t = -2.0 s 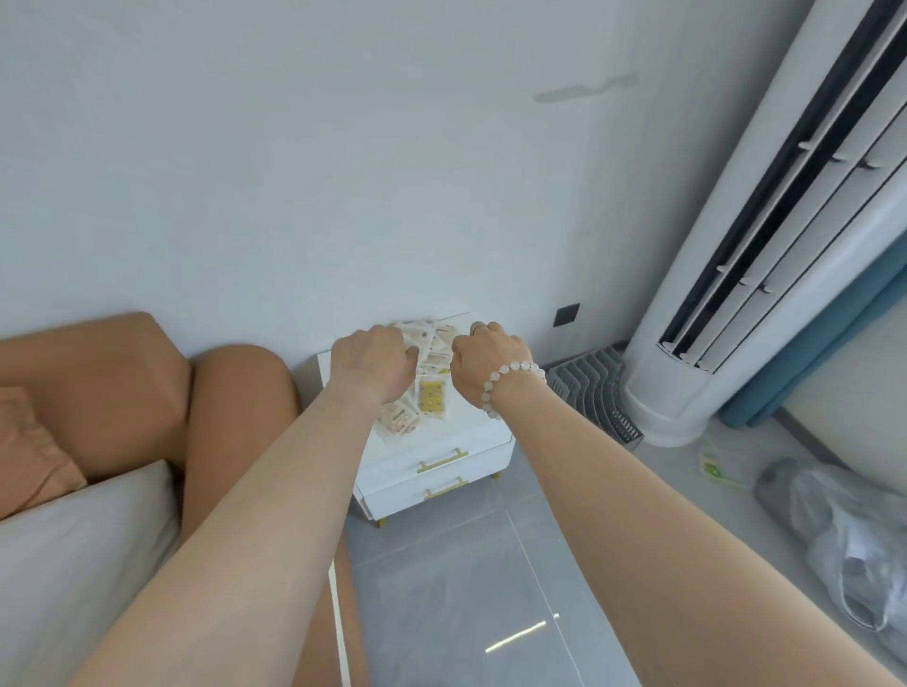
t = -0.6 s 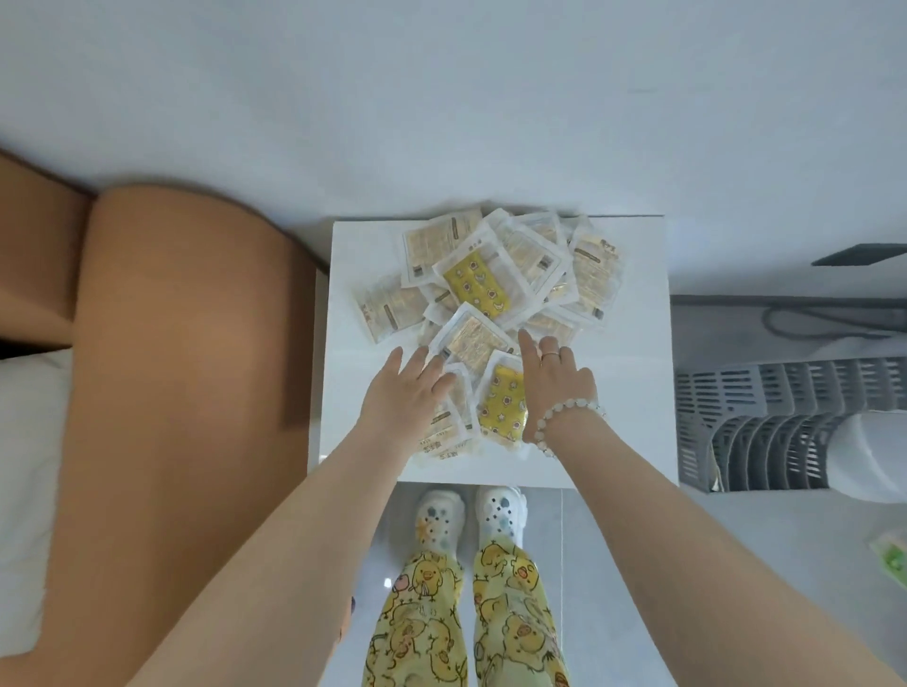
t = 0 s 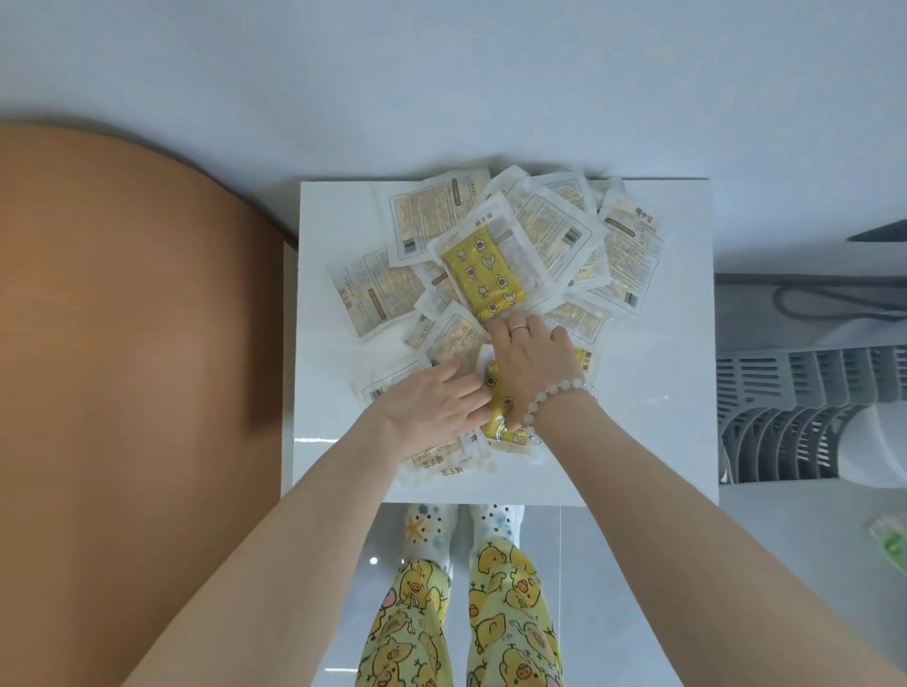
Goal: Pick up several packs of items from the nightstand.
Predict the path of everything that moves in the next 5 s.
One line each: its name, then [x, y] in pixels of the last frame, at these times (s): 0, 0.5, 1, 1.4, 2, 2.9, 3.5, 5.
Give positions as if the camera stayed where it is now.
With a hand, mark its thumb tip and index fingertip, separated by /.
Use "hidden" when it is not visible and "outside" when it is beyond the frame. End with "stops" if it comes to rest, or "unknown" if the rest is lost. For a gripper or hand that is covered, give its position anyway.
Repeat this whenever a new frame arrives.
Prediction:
bunch of yellow and clear packets: [505, 411] [485, 399] [523, 423] [713, 420] hidden hidden hidden hidden
bunch of beige printed packets: [432, 442] [429, 445] [445, 465] [533, 415] hidden hidden hidden hidden
left hand: [413, 422]/[446, 408] [396, 416]/[411, 412] [377, 457]/[392, 454] [502, 396]/[497, 363] unknown
right hand: [502, 361]/[495, 307] [494, 396]/[506, 355] [515, 451]/[540, 426] [680, 468]/[706, 437] unknown

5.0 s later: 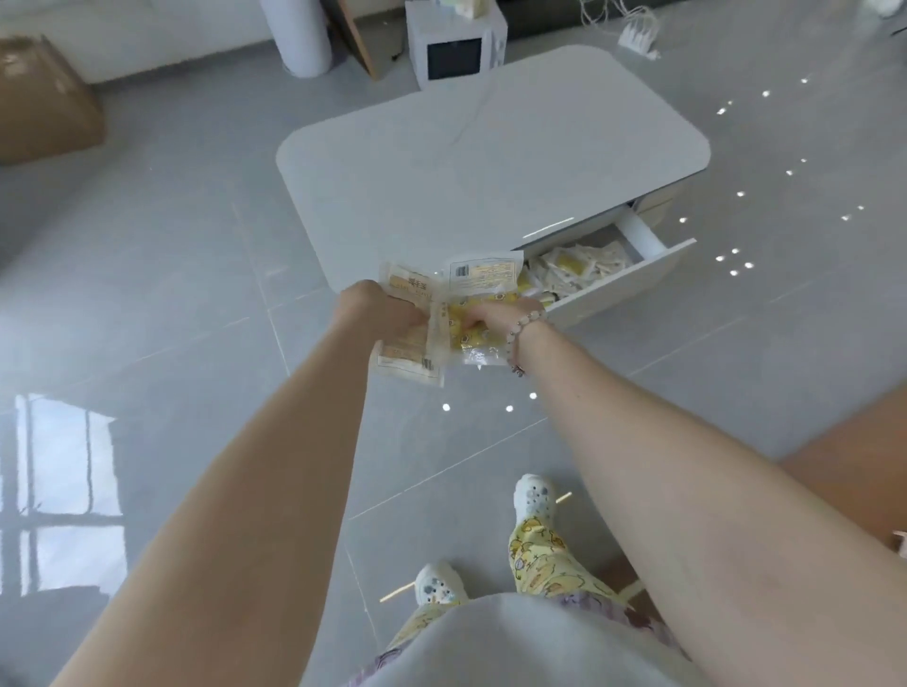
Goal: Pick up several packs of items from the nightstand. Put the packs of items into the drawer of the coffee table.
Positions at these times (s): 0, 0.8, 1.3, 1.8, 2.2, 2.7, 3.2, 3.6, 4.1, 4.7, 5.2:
bunch of yellow and clear packets: [482, 307] [661, 219] [692, 190] [701, 156] [684, 204] [611, 246] [608, 257] [611, 259] [612, 258] stops
bunch of beige printed packets: [412, 326] [600, 233] [640, 194] [657, 157] [652, 208] [596, 250] [588, 261] [594, 256] stops
left hand: [422, 311]/[401, 311] [614, 221]/[590, 221] [658, 185]/[633, 187] [669, 152]/[650, 153] [658, 201]/[644, 212] [598, 249]/[595, 252] [590, 261]/[577, 262] [588, 257]/[577, 252] [594, 272]/[581, 251] [597, 264]/[586, 246] [578, 60]/[559, 68]
right hand: [459, 323]/[479, 339] [646, 225]/[649, 239] [679, 186]/[679, 207] [690, 153]/[696, 167] [674, 203]/[684, 205] [608, 245]/[613, 250] [600, 255]/[609, 261] [605, 260]/[625, 255] [612, 262]/[632, 240] [631, 212]/[629, 204] [621, 56]/[609, 55]

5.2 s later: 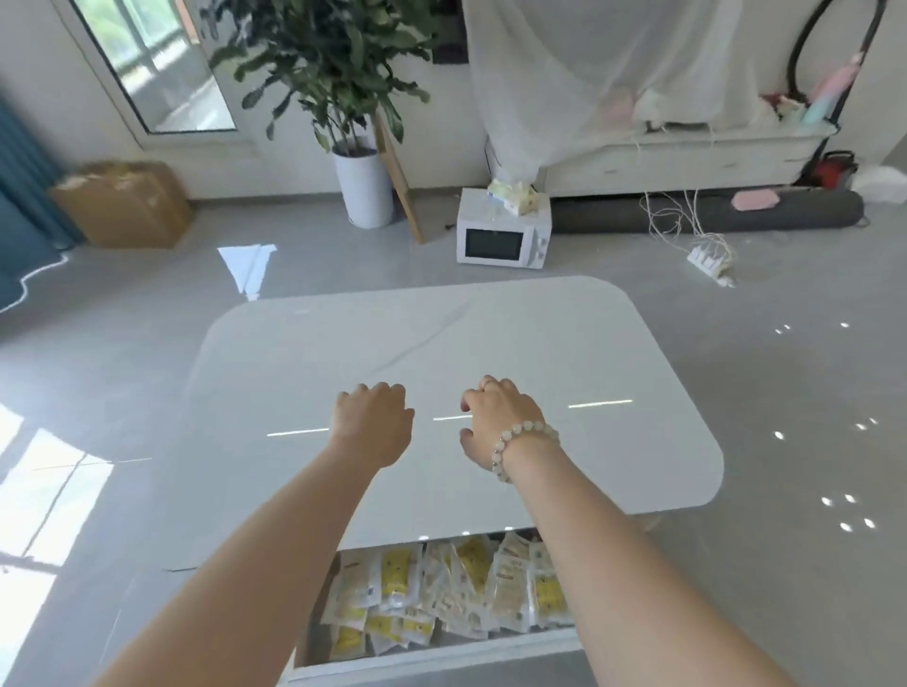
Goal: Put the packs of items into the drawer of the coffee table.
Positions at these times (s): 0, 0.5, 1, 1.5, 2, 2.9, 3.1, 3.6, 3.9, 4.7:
left hand: [409, 395]/[396, 389] [36, 423]/[32, 410] outside unknown
right hand: [464, 414]/[463, 398] [155, 384]/[154, 363] outside unknown

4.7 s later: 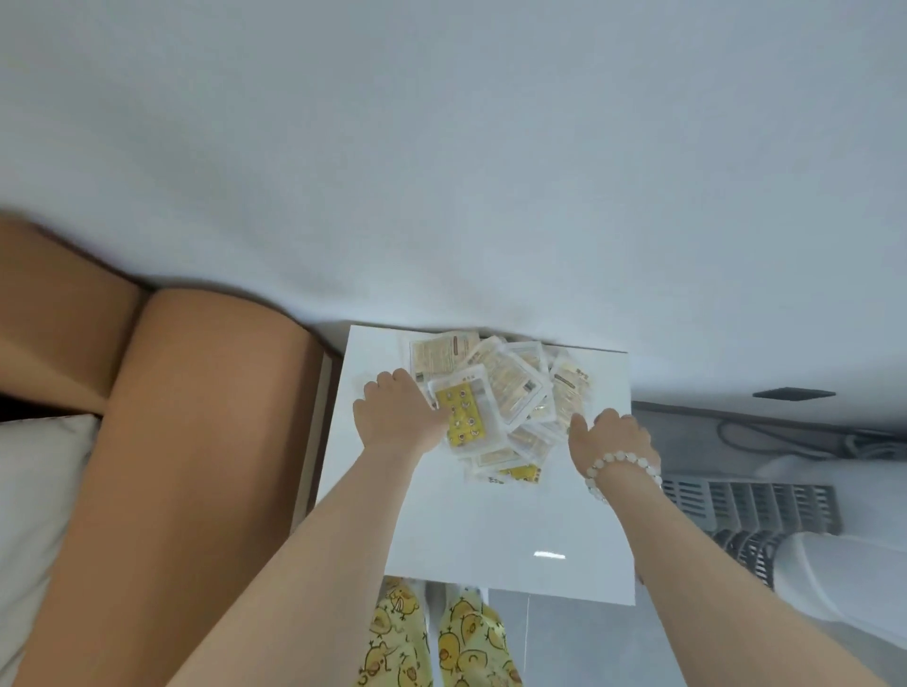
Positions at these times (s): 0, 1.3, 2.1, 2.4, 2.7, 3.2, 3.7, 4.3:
bunch of packets with yellow front: [463, 412] [430, 441] [447, 416] [498, 367] [614, 431] outside outside hidden
bunch of packets with beige label: [513, 381] [490, 380] [523, 378] [621, 372] [771, 568] outside hidden hidden
left hand: [446, 397]/[404, 383] [435, 438]/[398, 418] [435, 416]/[433, 398] [495, 372]/[485, 347] [631, 441]/[608, 408] outside outside unknown
right hand: [582, 408]/[602, 422] [493, 375]/[529, 388] [532, 368]/[573, 383] [628, 352]/[673, 379] [757, 513]/[759, 544] outside unknown

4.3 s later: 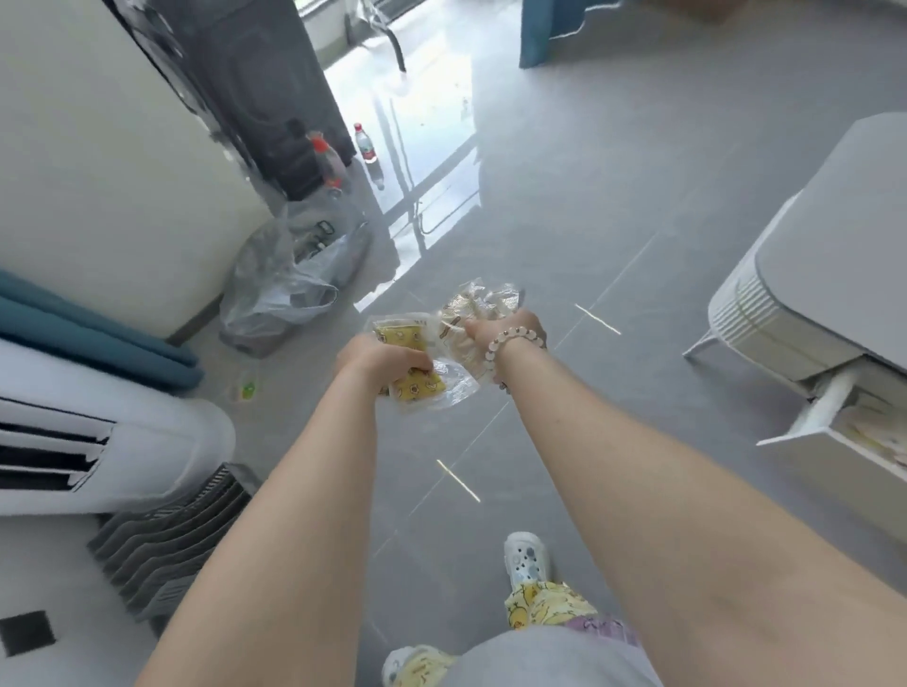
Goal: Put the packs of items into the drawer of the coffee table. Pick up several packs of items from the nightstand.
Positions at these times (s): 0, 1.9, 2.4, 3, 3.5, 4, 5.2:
bunch of packets with yellow front: [417, 363] outside outside outside outside outside outside
bunch of packets with beige label: [478, 320] hidden hidden outside outside outside outside
left hand: [434, 358]/[404, 353] outside outside outside outside outside outside

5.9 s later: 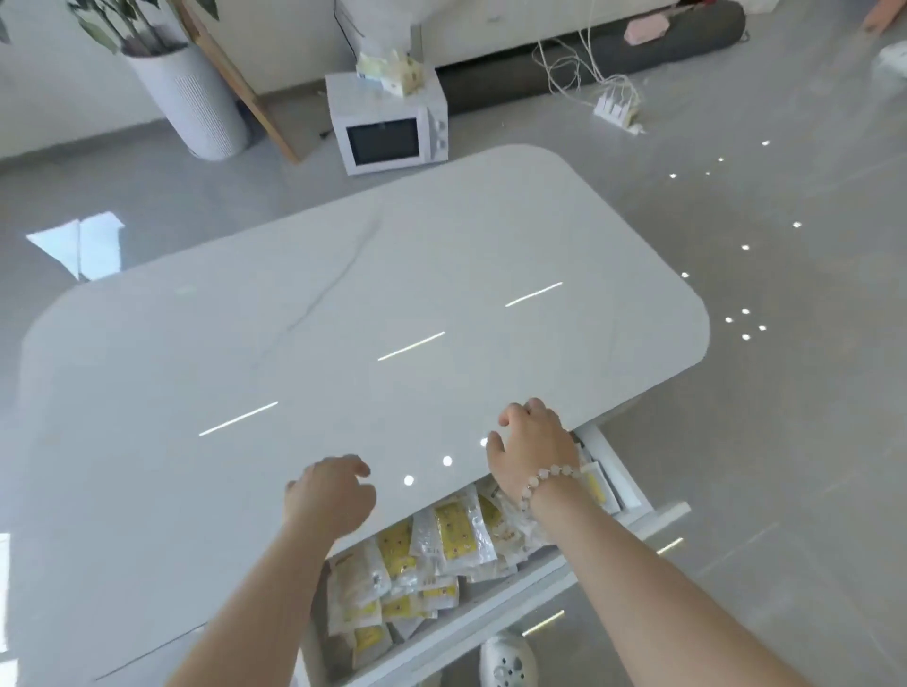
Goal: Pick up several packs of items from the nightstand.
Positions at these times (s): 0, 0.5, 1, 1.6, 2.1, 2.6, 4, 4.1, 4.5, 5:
left hand: [361, 479]/[370, 460] outside unknown
right hand: [493, 423]/[501, 413] [18, 332]/[71, 301] unknown

